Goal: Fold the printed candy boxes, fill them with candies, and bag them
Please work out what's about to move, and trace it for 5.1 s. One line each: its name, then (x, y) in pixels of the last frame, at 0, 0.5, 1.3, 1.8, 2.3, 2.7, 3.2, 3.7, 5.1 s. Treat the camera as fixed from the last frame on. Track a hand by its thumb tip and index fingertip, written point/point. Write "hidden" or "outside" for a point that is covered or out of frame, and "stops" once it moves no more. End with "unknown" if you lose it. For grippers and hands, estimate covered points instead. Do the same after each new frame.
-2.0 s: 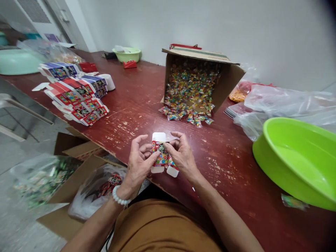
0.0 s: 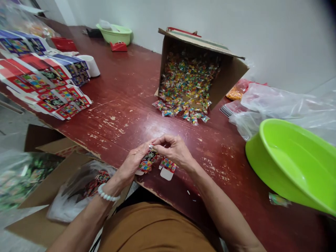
red printed candy box: (147, 160) (147, 154) (147, 152) (154, 171) (154, 169) (154, 166) (152, 169) (150, 174) hidden
red printed candy box: (168, 167) (168, 167) (168, 167) (168, 167) (168, 167) (168, 167) (168, 167) (168, 167) (173, 161)
small wrapped candy packet: hidden hidden (184, 133) (163, 155) (165, 153) hidden hidden hidden hidden
left hand: (153, 145)/(157, 140) (149, 137)/(150, 135) (152, 155)/(154, 150) (159, 176)/(168, 167) (159, 175)/(167, 161) (162, 167)/(165, 157) (155, 153)/(165, 152) (154, 150)/(160, 160) unknown
right hand: (154, 146)/(153, 149) (154, 144)/(147, 139) (187, 123)/(184, 124) (163, 145)/(166, 142) (170, 145)/(168, 132) (161, 154)/(164, 150) (164, 157)/(160, 149) (157, 161)/(154, 161) (163, 164)/(169, 143)

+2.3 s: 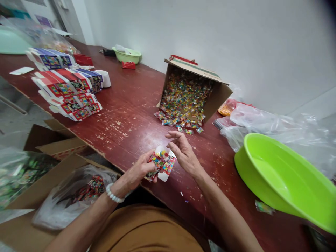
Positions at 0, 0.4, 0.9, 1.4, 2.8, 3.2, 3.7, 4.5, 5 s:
red printed candy box: (167, 166) (167, 166) (167, 166) (167, 166) (170, 166) (171, 170) (161, 177) (152, 169) (156, 165)
left hand: (158, 170)/(165, 160) (160, 164)/(163, 157) (156, 152)/(163, 153) (155, 150)/(159, 159) unknown
right hand: (168, 145)/(167, 136) (160, 152)/(163, 150) (163, 154)/(159, 149) (157, 158)/(154, 158) (161, 166)/(167, 148) (164, 170)/(172, 159) (165, 159)/(170, 152) (159, 159)/(158, 164) (162, 155)/(163, 155)

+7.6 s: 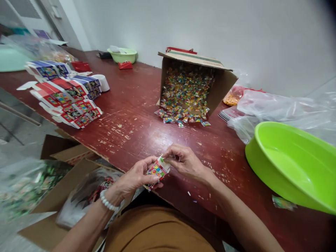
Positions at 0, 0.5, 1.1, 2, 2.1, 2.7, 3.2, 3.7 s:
red printed candy box: (156, 173) (147, 173) (146, 178) (149, 187) (148, 187) (78, 185) hidden hidden
left hand: (162, 178)/(163, 165) (151, 157)/(158, 160) (152, 163)/(154, 159) (150, 159)/(160, 161) (150, 160)/(158, 160) (73, 171)/(89, 168) (87, 174)/(86, 175) (70, 106)/(45, 86)
right hand: (166, 158)/(163, 160) (163, 153)/(163, 142) (156, 165)/(153, 154) (152, 174)/(154, 174) (151, 176)/(152, 177) (133, 182)/(137, 157) (147, 172)/(148, 166) (145, 173)/(140, 173)

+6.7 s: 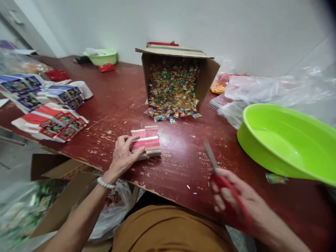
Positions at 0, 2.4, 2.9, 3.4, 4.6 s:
left hand: (144, 146)/(139, 136) (147, 144)/(140, 129) (147, 144)/(144, 131) (149, 145)/(145, 132) (137, 143)/(137, 132)

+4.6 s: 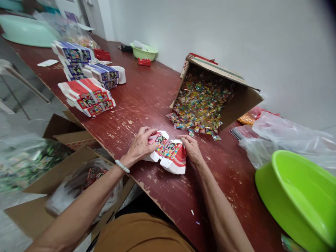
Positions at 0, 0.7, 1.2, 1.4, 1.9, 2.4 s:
bundle of flat red candy boxes: (158, 146) (160, 146) (143, 133) (137, 125) (137, 121) (136, 120)
small stack of flat red candy boxes: (174, 156) (174, 161) (177, 163) (178, 163) (178, 163) (175, 162)
left hand: (156, 144)/(158, 132) (160, 146)/(161, 136) (143, 133)/(139, 119) (138, 126)/(135, 114) (136, 121)/(132, 106) (177, 166)/(173, 148)
right hand: (181, 137)/(176, 138) (173, 148)/(178, 141) (180, 153)/(183, 145) (181, 153)/(183, 146) (180, 152)/(182, 145) (178, 152)/(181, 143)

